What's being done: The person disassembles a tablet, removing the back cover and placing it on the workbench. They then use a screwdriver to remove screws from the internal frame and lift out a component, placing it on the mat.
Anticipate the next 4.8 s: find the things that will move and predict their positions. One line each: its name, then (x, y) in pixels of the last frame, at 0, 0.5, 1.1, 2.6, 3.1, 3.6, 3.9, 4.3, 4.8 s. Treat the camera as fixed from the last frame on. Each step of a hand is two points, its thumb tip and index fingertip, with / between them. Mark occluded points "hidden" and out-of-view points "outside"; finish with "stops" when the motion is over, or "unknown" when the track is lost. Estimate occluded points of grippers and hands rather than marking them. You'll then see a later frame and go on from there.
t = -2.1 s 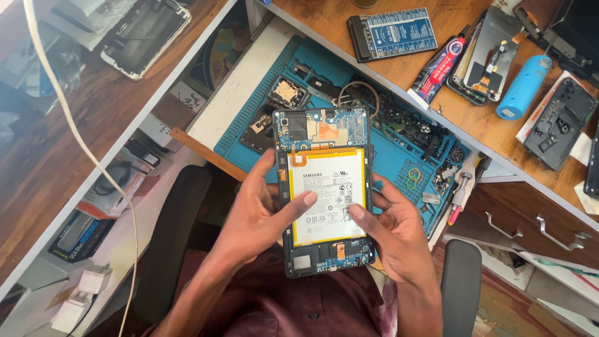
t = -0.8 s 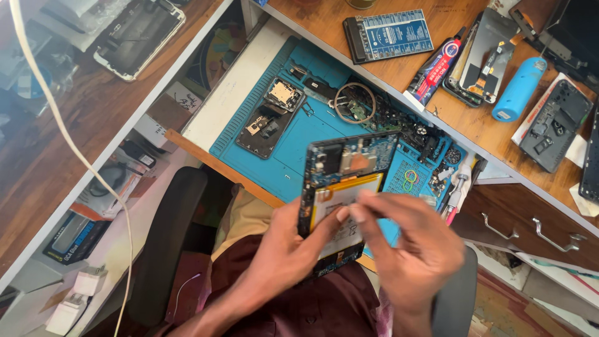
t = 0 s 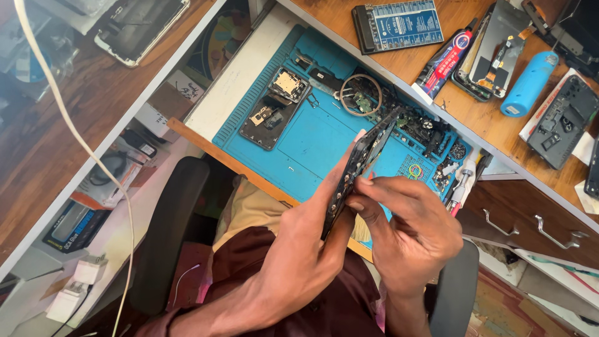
opened Samsung tablet: (358, 168) (354, 168) (361, 163) (362, 164) (358, 164) (362, 165) (351, 153) (352, 162) (358, 209)
left hand: (340, 216)/(348, 150) (339, 213)/(344, 147) (348, 210)/(344, 152) (346, 197)/(352, 127) (343, 200)/(349, 127) (343, 207)/(346, 133) (339, 206)/(337, 137) (348, 200)/(341, 147) (354, 208)/(339, 148)
right hand: (354, 193)/(370, 179) (350, 191)/(353, 184) (356, 193)/(362, 172) (355, 191)/(368, 176) (351, 186)/(363, 174) (366, 190)/(368, 173) (354, 187)/(357, 168) (350, 181)/(364, 165) (518, 171)/(495, 165)

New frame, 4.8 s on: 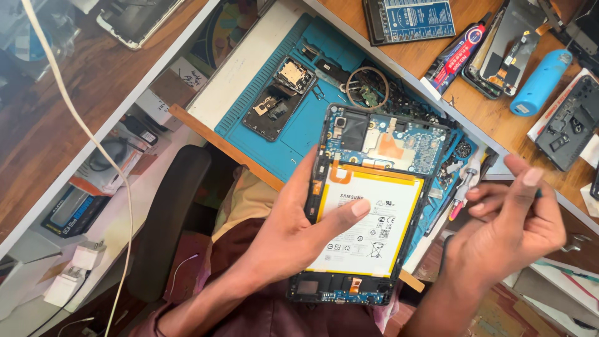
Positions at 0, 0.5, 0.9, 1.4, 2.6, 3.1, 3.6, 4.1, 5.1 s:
opened Samsung tablet: (368, 206) (315, 188) (332, 205) (354, 222) (356, 217) (346, 205) (369, 219) (373, 218) (318, 181)
green rubber band: hidden hidden hidden hidden hidden hidden (517, 217) (520, 213) (453, 169)
left hand: (365, 205)/(350, 143) (323, 178)/(313, 153) (331, 189)/(339, 175) (357, 201)/(366, 190) (359, 198)/(366, 189) (346, 185)/(350, 175) (365, 212)/(371, 193) (370, 230)/(375, 213) (320, 173)/(317, 157)
right hand: (535, 173)/(510, 166) (417, 190)/(426, 175) (428, 181)/(429, 177) (401, 192)/(404, 179) (381, 198)/(389, 181) (438, 194)/(432, 207) (484, 225)/(467, 156) (419, 254)/(428, 154) (416, 172)/(422, 167)

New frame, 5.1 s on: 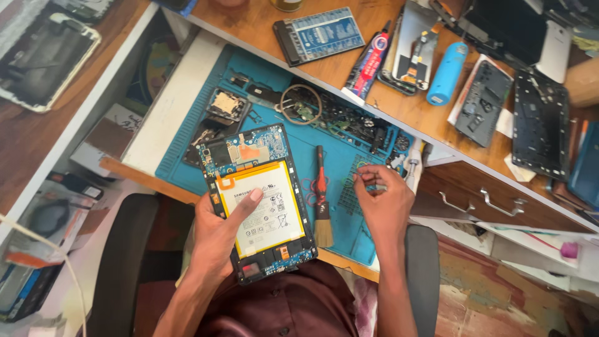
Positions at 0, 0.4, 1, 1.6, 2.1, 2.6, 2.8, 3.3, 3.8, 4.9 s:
opened Samsung tablet: (259, 203) (224, 190) (244, 195) (305, 253) (289, 290) (283, 289) (285, 289) (283, 296) (294, 300) (304, 287)
red-handled paintbrush: (321, 197) (327, 192) (309, 199) (291, 205) stops
green rubber band: (360, 174) hidden hidden (320, 205) (320, 205) (320, 205) (320, 205) (320, 205) (320, 205) hidden
left hand: (258, 196)/(256, 180) (220, 183)/(218, 169) (245, 186)/(245, 172) (211, 321)/(214, 202) (240, 304)/(240, 267) (257, 296)/(251, 262) (262, 297)/(258, 258) (276, 304)/(263, 258) (306, 308)/(279, 257) (328, 286)/(303, 239)
right hand: (356, 175)/(361, 168) (318, 198)/(331, 179) (318, 178)/(293, 177) (339, 241)/(316, 219) (321, 267)/(288, 257) (296, 281)/(271, 282) (284, 306)/(264, 281) (319, 303)/(305, 276) (356, 248)/(330, 269) (344, 241)/(319, 247)

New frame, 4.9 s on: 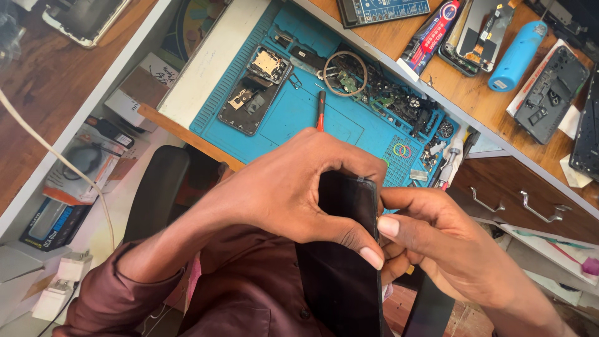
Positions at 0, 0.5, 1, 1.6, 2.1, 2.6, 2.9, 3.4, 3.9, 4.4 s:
opened Samsung tablet: (342, 260) (351, 252) (381, 191) (373, 174) (371, 173) (374, 170) (377, 172) (377, 173) (376, 169) (375, 161)
left hand: (377, 262)/(348, 210) (384, 251)/(363, 201) (405, 185)/(379, 144) (396, 161)/(377, 128) (390, 160)/(373, 133) (394, 157)/(375, 128) (401, 163)/(382, 132) (401, 164)/(382, 135) (398, 161)/(380, 131) (412, 137)/(416, 84)
right hand: (387, 218)/(353, 223) (398, 206)/(363, 201) (419, 145)/(390, 152) (395, 133)/(384, 145) (388, 135)/(374, 145) (393, 133)/(379, 144) (395, 139)/(384, 147) (397, 140)/(382, 149) (400, 140)/(385, 152) (387, 178)/(397, 139)

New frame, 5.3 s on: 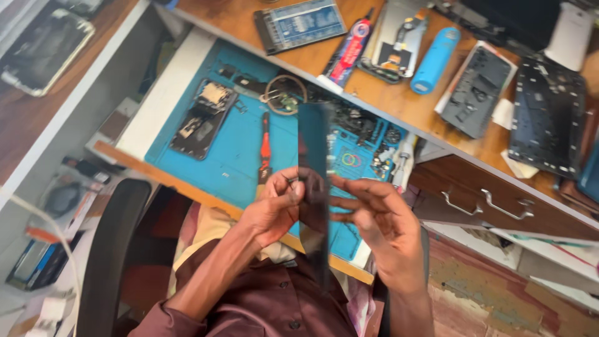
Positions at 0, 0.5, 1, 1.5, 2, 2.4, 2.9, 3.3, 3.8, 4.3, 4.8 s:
opened Samsung tablet: (314, 192) (309, 210) (294, 220) (307, 194) (339, 182) (372, 186) (369, 189) (366, 198) (434, 198) (374, 193) (352, 185)
red-handled paintbrush: (265, 159) (265, 159) (265, 159) (260, 136) (231, 121) (213, 116) stops
bunch of red rubber bands: hidden hidden hidden hidden (287, 172) (291, 171) (260, 154) (236, 125) stops
small grey metal plate: hidden hidden hidden hidden hidden (299, 204) (299, 204) (300, 209) (353, 196) hidden hidden
left hand: (305, 187)/(316, 176) (305, 188)/(323, 200) (314, 176)/(312, 204) (278, 196)/(293, 172) (227, 156)/(237, 147) (271, 182)/(304, 182) (234, 147)/(245, 134) (296, 211)/(305, 201) (345, 192)/(341, 180) (298, 188)/(308, 180) (275, 185)/(283, 176)
right hand: (357, 214)/(353, 184) (337, 237)/(341, 222) (335, 248)/(321, 224) (330, 228)/(327, 206) (355, 215)/(368, 198) (386, 220)/(386, 200) (389, 222)/(385, 202) (393, 230)/(385, 209) (457, 242)/(453, 215) (400, 227)/(395, 204) (375, 218)/(373, 193)

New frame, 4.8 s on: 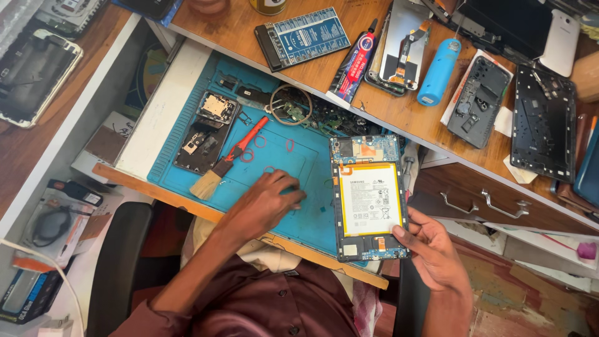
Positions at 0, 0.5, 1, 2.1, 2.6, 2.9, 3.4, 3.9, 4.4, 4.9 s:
opened Samsung tablet: (369, 198) (366, 197) (367, 196) (368, 196) (317, 192) (317, 189) (316, 187) (320, 186) (320, 185) (315, 192)
bunch of red rubber bands: (260, 154) (260, 154) (283, 158) (263, 162) (249, 161) stops
left hand: (293, 204)/(301, 194) (295, 197)/(298, 185) (269, 181)/(270, 174) (288, 181)/(301, 151) (289, 188)/(287, 168) (299, 188)/(290, 164) (298, 186)/(289, 162) (311, 204)/(314, 177) (301, 203)/(316, 168) (301, 207)/(312, 176)
right hand: (397, 231)/(390, 204) (393, 233)/(387, 205) (394, 232)/(387, 207) (392, 234)/(387, 207) (333, 223)/(332, 205) (331, 220)/(329, 206) (331, 212)/(339, 205) (333, 215)/(349, 206) (331, 212)/(346, 205) (568, 169)/(598, 174)

